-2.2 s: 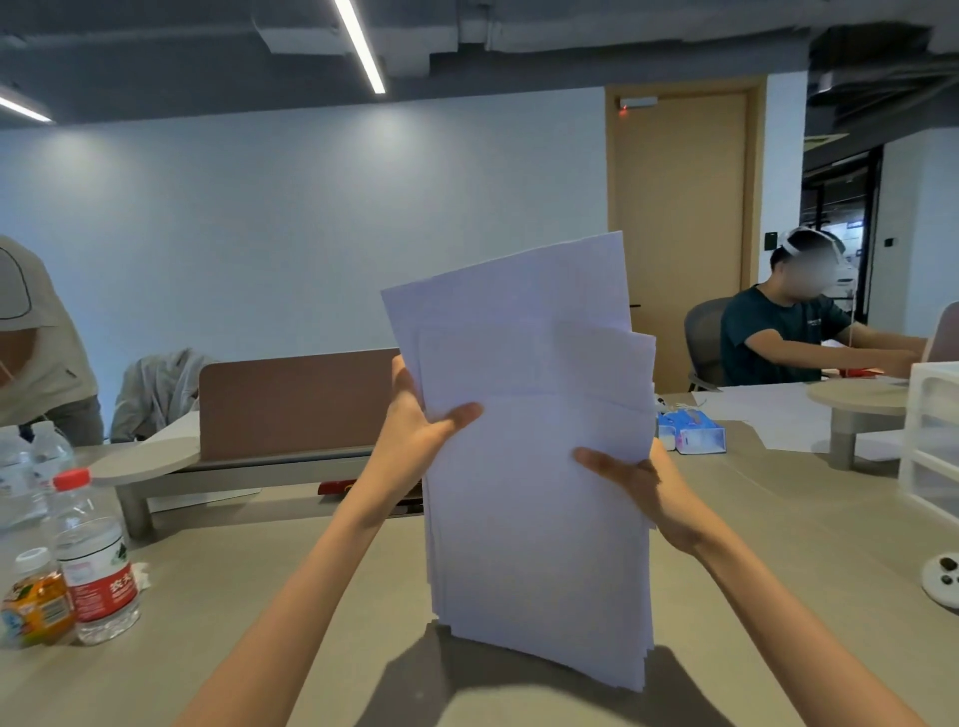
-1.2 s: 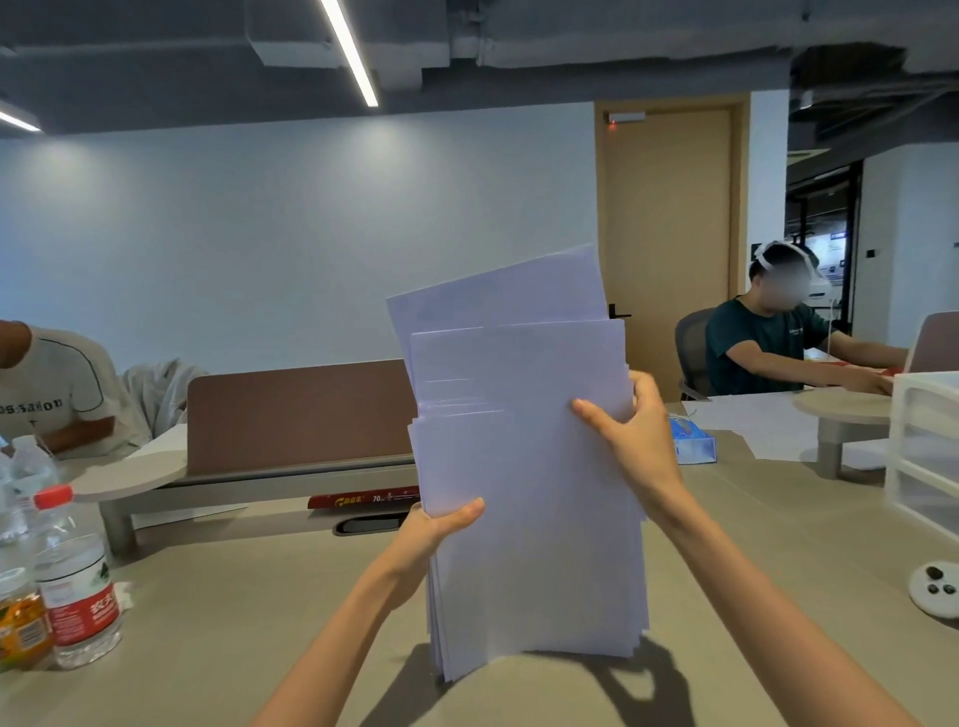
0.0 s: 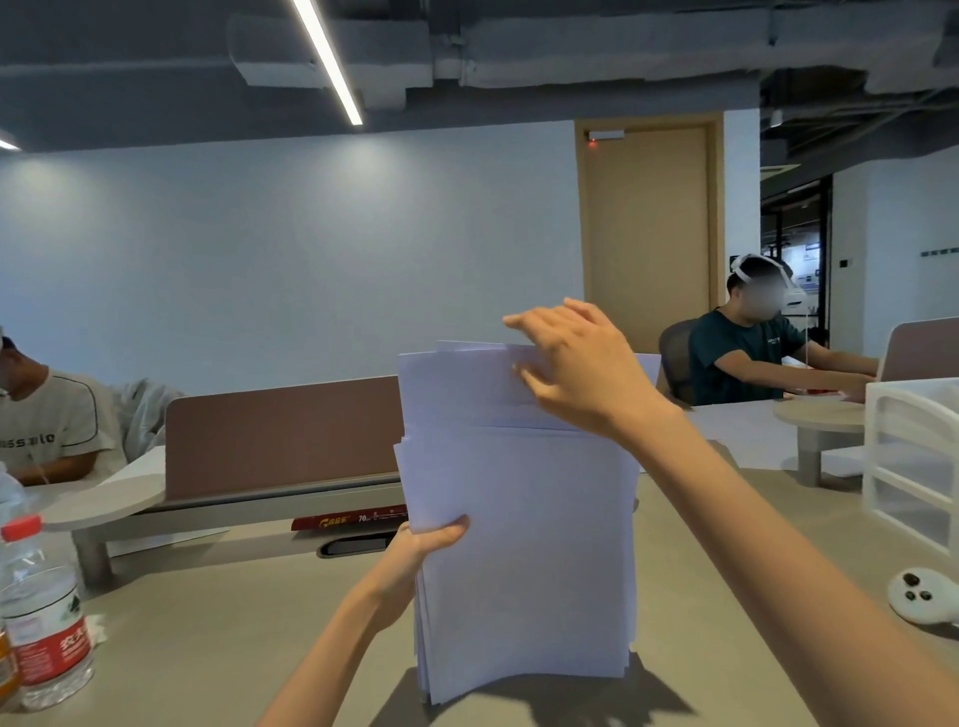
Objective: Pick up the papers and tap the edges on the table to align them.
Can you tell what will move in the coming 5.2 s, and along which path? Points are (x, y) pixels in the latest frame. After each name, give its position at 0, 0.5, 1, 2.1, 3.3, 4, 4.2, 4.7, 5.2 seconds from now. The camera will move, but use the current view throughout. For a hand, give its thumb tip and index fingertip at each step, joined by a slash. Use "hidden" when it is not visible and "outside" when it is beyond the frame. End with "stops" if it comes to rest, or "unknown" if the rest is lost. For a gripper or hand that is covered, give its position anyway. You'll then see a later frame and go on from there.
stack of white paper sheets: (520, 513) (516, 530) (516, 538) (508, 509) (506, 547) (509, 554) (511, 553) (510, 556) (485, 540)
left hand: (475, 521)/(471, 499) (469, 522)/(470, 504) (466, 519)/(471, 502) (470, 497)/(470, 475) (446, 461)/(435, 416) (438, 460)/(423, 426) (430, 456)/(424, 426) (421, 450)/(411, 414) (400, 502)/(402, 479)
right hand: (519, 363)/(511, 329) (499, 416)/(495, 363) (483, 440)/(452, 394) (546, 455)/(541, 451) (540, 459)/(564, 422) (544, 459)/(573, 391) (553, 457)/(559, 406) (559, 511)/(561, 493) (512, 468)/(499, 463)

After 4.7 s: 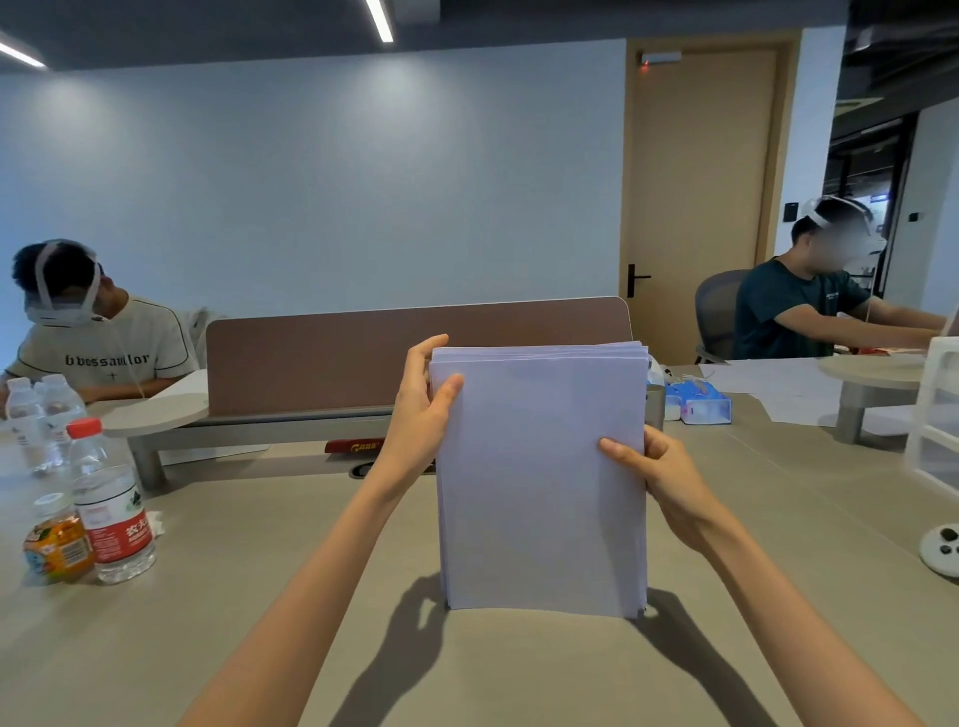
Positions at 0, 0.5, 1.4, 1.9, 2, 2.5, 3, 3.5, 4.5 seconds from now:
stack of white paper sheets: (541, 480) (519, 461) (493, 512) (501, 545) (499, 542) (514, 545) (510, 541) (515, 547) (500, 514)
left hand: (457, 373)/(449, 337) (437, 420)/(438, 400) (390, 511)/(398, 498) (405, 563)/(415, 526) (399, 543)/(411, 510) (397, 489)/(402, 482) (399, 504)/(394, 490) (405, 506)/(394, 481) (429, 516)/(429, 499)
right hand: (593, 440)/(594, 425) (550, 394)/(536, 389) (596, 505)/(590, 490) (587, 534)/(578, 488) (584, 526)/(578, 479) (601, 505)/(590, 475) (589, 520)/(585, 492) (597, 496)/(602, 467) (591, 457)/(631, 405)

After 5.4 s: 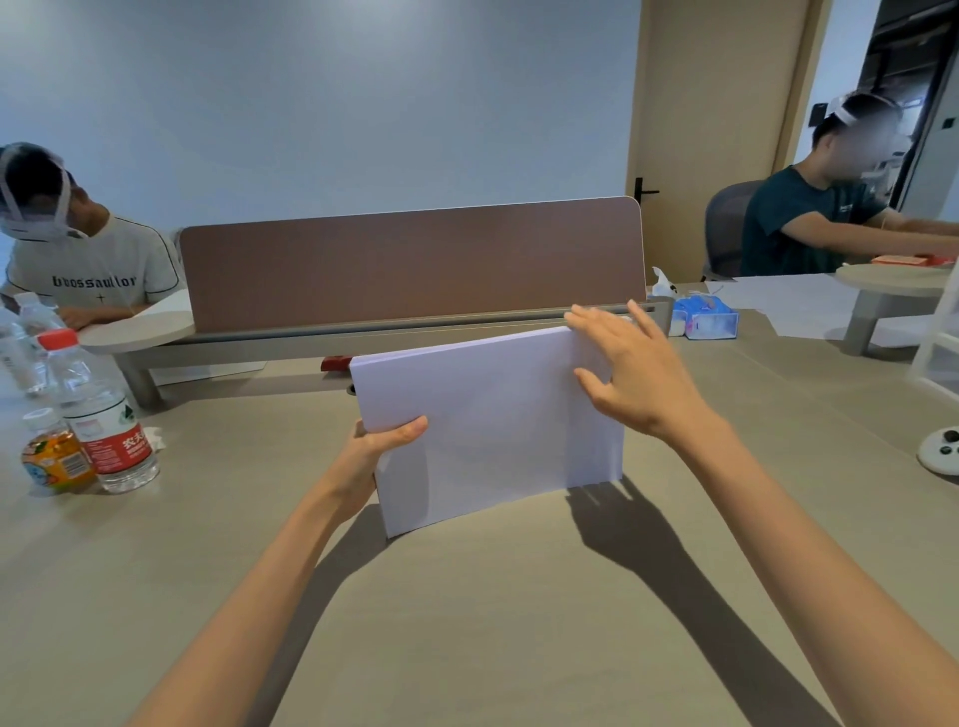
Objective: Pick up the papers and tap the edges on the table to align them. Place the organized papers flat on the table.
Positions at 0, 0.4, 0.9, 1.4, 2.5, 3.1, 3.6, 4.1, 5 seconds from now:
stack of white paper sheets: (494, 421) (500, 420) (483, 351) (520, 322) (523, 407) (525, 401) (522, 405) (523, 405) (556, 407)
left hand: (432, 426)/(428, 401) (431, 411)/(428, 408) (389, 372)/(396, 359) (405, 408)/(403, 388) (435, 298)/(405, 240) (431, 294)/(410, 266) (440, 307)/(439, 298) (423, 302)/(437, 297) (440, 274)/(457, 287)
right hand: (581, 359)/(571, 300) (593, 373)/(671, 308) (575, 397)/(567, 383) (595, 295)/(582, 300) (573, 316)/(575, 292) (589, 304)/(588, 292) (618, 272)/(618, 274) (632, 241)/(628, 282) (651, 291)/(633, 327)

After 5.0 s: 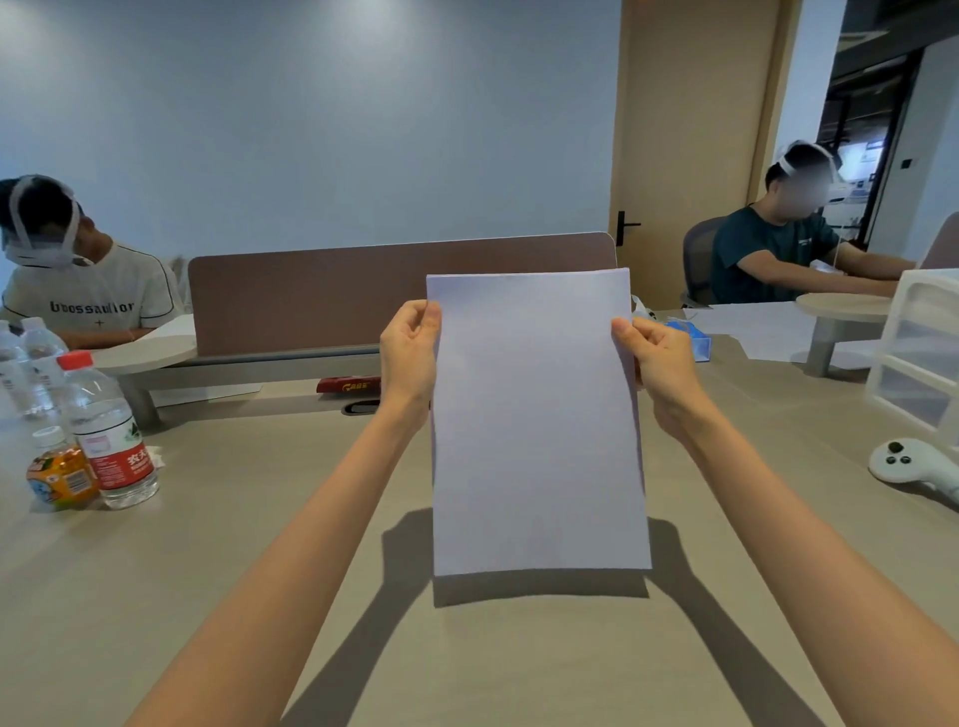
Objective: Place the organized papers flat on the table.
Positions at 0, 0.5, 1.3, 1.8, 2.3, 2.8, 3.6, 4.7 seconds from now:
stack of white paper sheets: (535, 420) (599, 455) (608, 468) (607, 462) (616, 451) stops
left hand: (431, 302)/(447, 313) (512, 389)/(518, 393) (519, 415)/(525, 414) (520, 412)/(512, 403) (538, 426)/(528, 428) (546, 427)/(542, 433) (596, 466)/(580, 440) (584, 422)/(571, 403)
right hand: (617, 317)/(603, 349) (634, 381)/(640, 399) (631, 407)/(644, 416) (635, 403)/(644, 400) (682, 428)/(682, 437) (681, 426)/(684, 430) (622, 458)/(614, 434) (597, 412)/(593, 398)

